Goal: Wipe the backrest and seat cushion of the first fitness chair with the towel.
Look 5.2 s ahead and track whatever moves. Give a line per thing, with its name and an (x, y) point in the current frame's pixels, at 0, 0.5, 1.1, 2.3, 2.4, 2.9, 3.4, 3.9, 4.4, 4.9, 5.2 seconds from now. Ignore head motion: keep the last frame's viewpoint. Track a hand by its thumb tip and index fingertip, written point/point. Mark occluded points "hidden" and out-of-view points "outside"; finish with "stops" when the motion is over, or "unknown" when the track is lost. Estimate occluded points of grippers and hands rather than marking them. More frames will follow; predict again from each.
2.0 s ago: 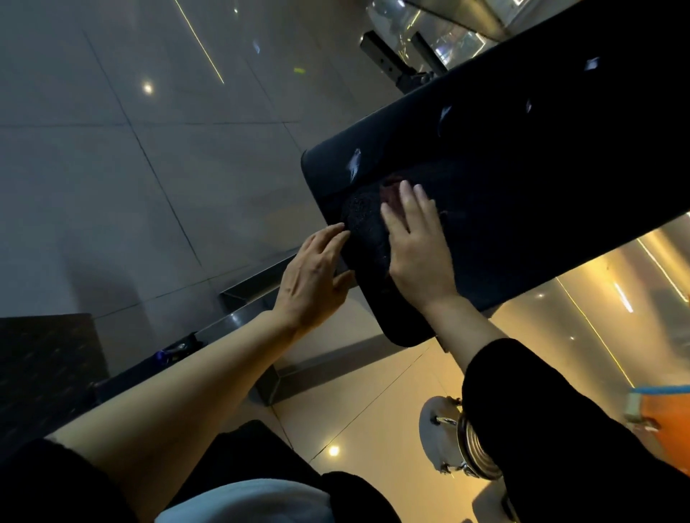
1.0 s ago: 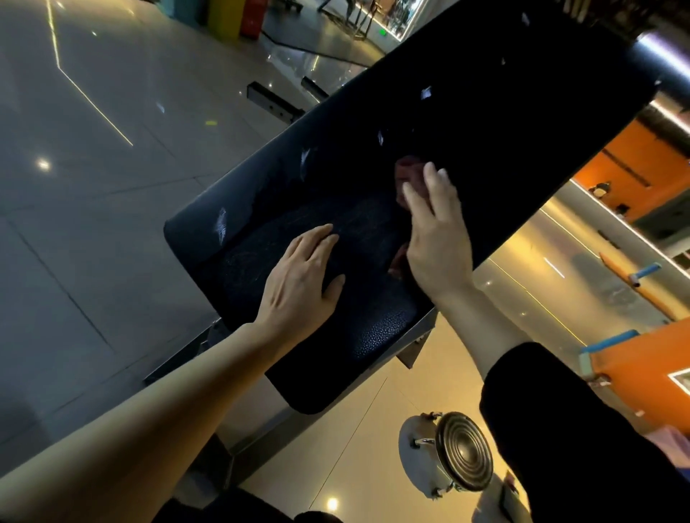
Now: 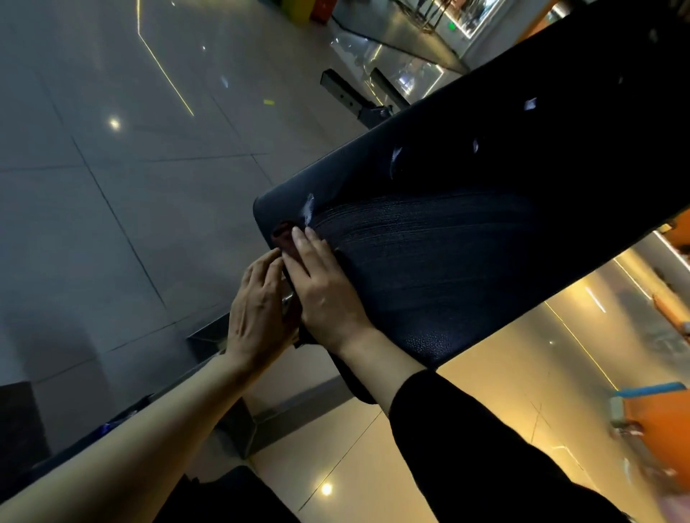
dark red towel: (291, 244) (310, 236) (199, 313) hidden hidden hidden hidden outside (75, 91) (252, 175) (313, 197)
left hand: (297, 296)/(283, 256) (308, 302)/(296, 256) (211, 321)/(184, 284) unknown
right hand: (310, 278)/(293, 244) (320, 273)/(310, 237) (202, 345)/(194, 286) unknown

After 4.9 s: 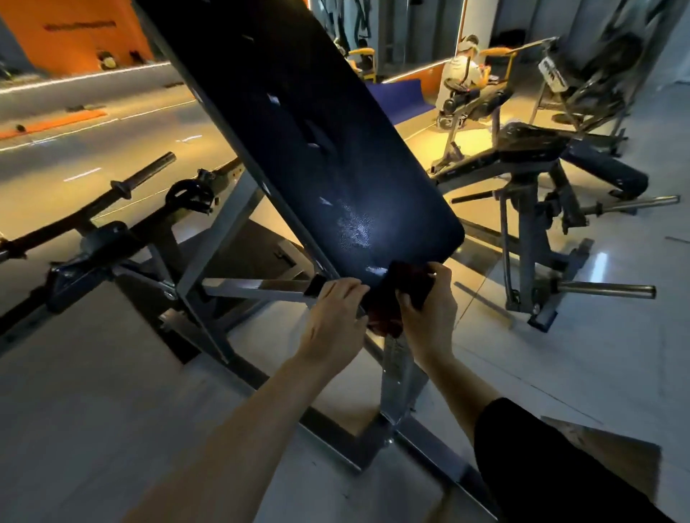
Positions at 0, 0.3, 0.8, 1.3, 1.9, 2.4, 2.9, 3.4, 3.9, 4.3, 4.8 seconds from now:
dark red towel: (397, 295) (369, 266) (391, 265) (376, 263) (404, 265) (397, 245) (378, 237) (365, 272) (373, 276) (386, 242) (364, 242)
left hand: (365, 312)/(364, 279) (331, 291)/(336, 255) (338, 285)/(344, 255) (340, 280)/(347, 253) (344, 275)/(349, 254) (345, 277)/(350, 258) (345, 282)/(339, 253) (346, 294)/(338, 255) (361, 289)/(345, 249) (358, 292)/(339, 257) (360, 293)/(333, 251)
right hand: (399, 290)/(420, 266) (367, 276)/(370, 248) (389, 268)/(407, 243) (372, 276)/(383, 251) (404, 279)/(413, 255) (394, 254)/(405, 231) (373, 253)/(380, 226) (363, 295)/(369, 259) (373, 298)/(372, 264) (382, 260)/(383, 233) (373, 258)/(363, 233)

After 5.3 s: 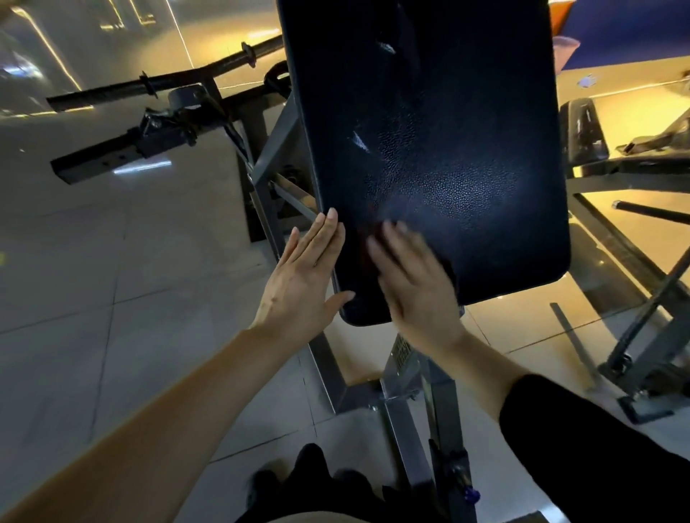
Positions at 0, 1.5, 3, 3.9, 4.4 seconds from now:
dark red towel: (383, 248) (348, 167) (347, 253) (373, 217) (403, 250)
left hand: (347, 292)/(338, 222) (328, 228)/(308, 150) (333, 268)/(308, 192) (340, 228)/(345, 215) (345, 275)/(344, 235)
right hand: (388, 271)/(378, 237) (356, 191)/(353, 159) (342, 281)/(347, 237) (387, 241)/(382, 200) (412, 276)/(410, 235)

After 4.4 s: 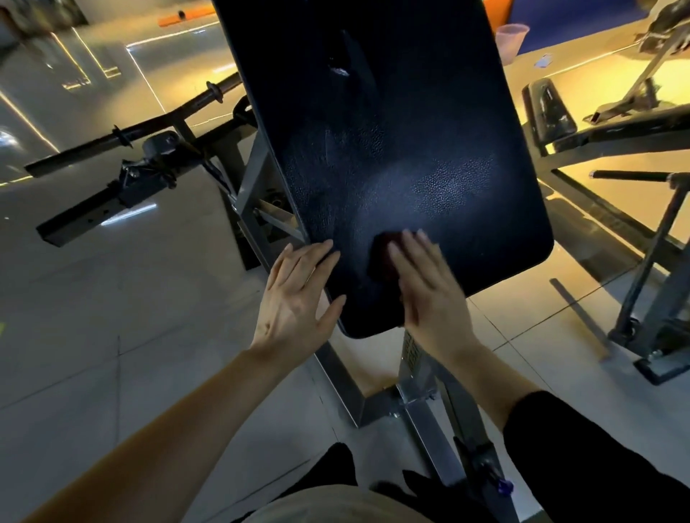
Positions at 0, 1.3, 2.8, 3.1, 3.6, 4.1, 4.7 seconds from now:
dark red towel: (390, 258) (421, 256) (361, 210) (346, 105) (311, 71) (297, 69) outside
left hand: (339, 292)/(330, 253) (345, 334)/(335, 301) (318, 232)/(291, 177) (307, 175)/(276, 110) (257, 69)/(236, 13) (257, 74)/(248, 36) (256, 73)/(249, 38)
right hand: (403, 281)/(395, 242) (436, 280)/(425, 240) (342, 221)/(314, 191) (339, 140)/(326, 94) (310, 98)/(293, 46) (305, 96)/(297, 55) (334, 10)/outside

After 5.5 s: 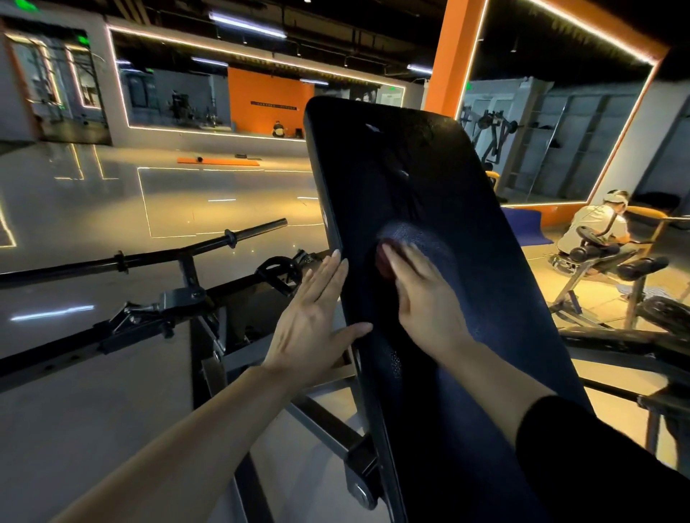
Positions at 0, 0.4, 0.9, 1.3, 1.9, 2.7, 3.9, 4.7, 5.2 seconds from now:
dark red towel: (389, 260) (375, 278) (372, 269) (375, 299) (389, 328) (417, 276) (401, 168) (383, 136) (379, 119)
left hand: (372, 315)/(349, 252) (372, 323)/(343, 257) (365, 320)/(342, 257) (355, 339)/(347, 292) (354, 351)/(359, 298) (351, 291)/(358, 254) (341, 181)/(344, 158) (336, 167)/(335, 167) (344, 124)/(355, 120)
right hand: (404, 284)/(391, 244) (387, 300)/(371, 265) (386, 292)/(369, 256) (377, 332)/(366, 289) (381, 364)/(377, 320) (407, 288)/(418, 253) (396, 189)/(397, 154) (380, 153)/(383, 118) (379, 136)/(372, 106)

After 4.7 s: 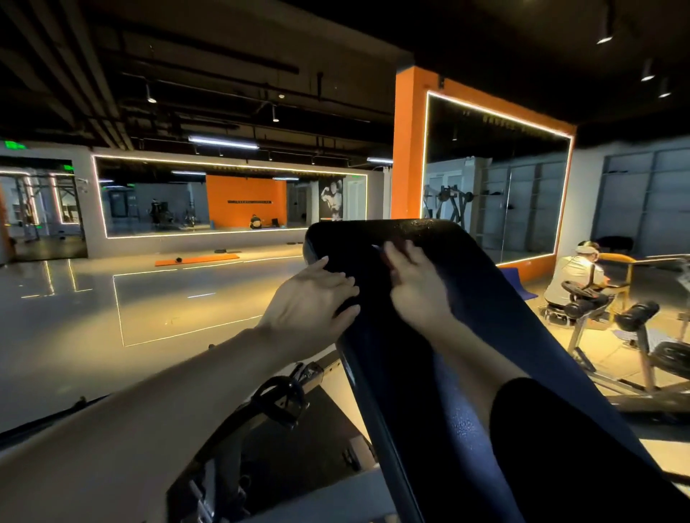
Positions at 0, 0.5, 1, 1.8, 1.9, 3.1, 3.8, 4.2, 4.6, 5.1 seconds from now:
dark red towel: (395, 254) (386, 237) (397, 231) (351, 219) (313, 228) (348, 262) (412, 286) (423, 303) (437, 331) (424, 289)
left hand: (355, 305)/(349, 299) (354, 252)/(362, 243) (362, 261)/(370, 250) (333, 294)/(326, 263) (334, 297)/(328, 264) (361, 369)/(339, 321) (395, 428)/(374, 374) (400, 442)/(384, 387) (402, 432)/(383, 382) (394, 369)/(383, 341)
right hand: (395, 273)/(391, 236) (388, 254)/(376, 225) (406, 245)/(392, 220) (354, 229)/(343, 207) (323, 242)/(305, 218) (351, 280)/(338, 251) (414, 309)/(406, 278) (424, 324)/(420, 291) (438, 352)/(433, 318) (429, 304)/(422, 277)

